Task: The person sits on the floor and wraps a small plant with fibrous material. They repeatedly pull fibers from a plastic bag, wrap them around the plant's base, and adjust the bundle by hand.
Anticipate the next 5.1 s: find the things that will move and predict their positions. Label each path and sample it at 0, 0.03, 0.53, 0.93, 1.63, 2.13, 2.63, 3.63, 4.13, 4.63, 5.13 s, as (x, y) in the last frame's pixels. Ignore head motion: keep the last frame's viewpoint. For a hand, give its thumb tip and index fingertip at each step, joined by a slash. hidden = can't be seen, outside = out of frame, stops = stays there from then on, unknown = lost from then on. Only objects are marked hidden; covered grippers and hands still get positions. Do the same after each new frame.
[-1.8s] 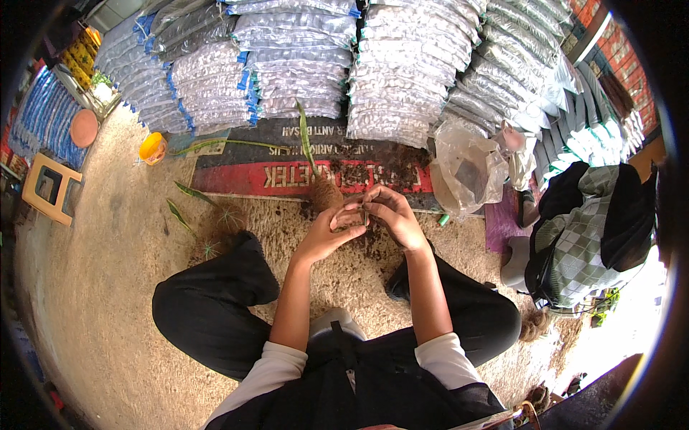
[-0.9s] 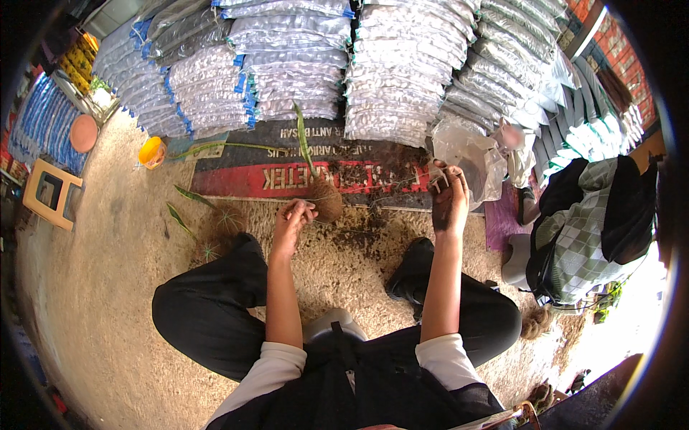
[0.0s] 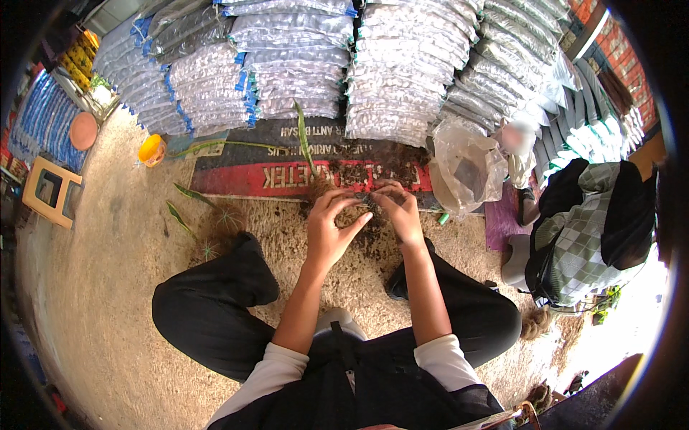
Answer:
snake plant with coconut fiber ball: (322, 193) (322, 193) (322, 193) (322, 193) (326, 196) (331, 194) (331, 191) (219, 133) (192, 156) (166, 173) (139, 186)
thin green thread: (365, 200) (364, 200) (353, 231) (341, 220) (420, 213) (426, 205) (423, 205) (397, 210) (322, 212) (245, 170) (246, 174)
left hand: (364, 212)/(356, 202) (363, 212)/(356, 203) (353, 241)/(349, 236) (319, 219)/(315, 218) (330, 193)/(303, 197) (340, 201)/(312, 200) (328, 186)/(312, 202) (202, 150)/(243, 109) (190, 156)/(214, 124) (186, 165)/(193, 138) (152, 188)/(164, 151)
right hand: (376, 197)/(373, 195) (374, 198)/(371, 196) (356, 207)/(348, 203) (366, 219)/(366, 216) (440, 204)/(441, 202) (436, 202)/(437, 199) (435, 201)/(437, 197) (423, 212)/(423, 203) (347, 218)/(351, 211) (236, 178)/(248, 159) (264, 173)/(270, 174)

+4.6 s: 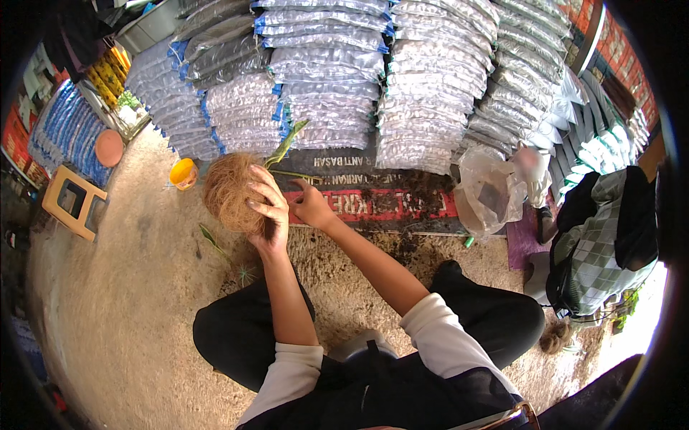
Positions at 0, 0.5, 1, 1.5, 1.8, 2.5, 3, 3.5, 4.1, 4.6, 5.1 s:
snake plant with coconut fiber ball: (237, 192) (210, 204) (212, 207) (244, 194) (299, 186) (351, 198) (353, 200) (357, 199) (362, 202) (376, 205) (385, 210)
thin green thread: (291, 196) (288, 200) (275, 191) (314, 178) (360, 196) (387, 214) (387, 222) (384, 206) (392, 213) (423, 201) (403, 176)
left hand: (243, 188)/(252, 163) (206, 207)/(219, 172) (201, 219)/(217, 181) (219, 202)/(240, 179) (291, 187)/(300, 178) (358, 205)/(363, 196) (365, 206)/(355, 193) (368, 213)/(359, 195) (387, 219)/(375, 197) (385, 221)/(371, 198) (391, 233)/(381, 206)
right hand: (283, 203)/(292, 186) (305, 200)/(311, 201) (283, 186)/(293, 157) (337, 182)/(335, 161) (383, 214)/(379, 208) (393, 217)/(388, 216) (398, 234)/(397, 234) (393, 207)/(389, 204) (395, 207)/(390, 203) (425, 173)/(423, 166) (408, 160)/(406, 153)

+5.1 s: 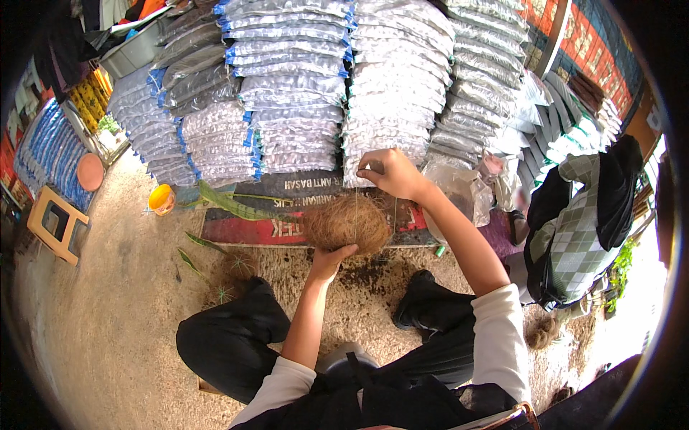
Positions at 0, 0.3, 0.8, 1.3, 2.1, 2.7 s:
snake plant with coconut fiber ball: (347, 224) (339, 221) (311, 216) (312, 217) (331, 225) (336, 227)
thin green thread: (361, 191) (348, 214) (332, 243) (334, 250) (354, 225) (391, 228)
left hand: (353, 245)/(344, 222) (346, 239)/(335, 220) (318, 225)/(311, 219) (322, 224)/(313, 217) (342, 236)/(334, 225) (346, 235)/(333, 225)
right hand: (364, 177)/(362, 170) (354, 204)/(349, 199) (344, 253)/(340, 251) (350, 265)/(343, 260) (365, 222)/(362, 215) (443, 215)/(444, 209)

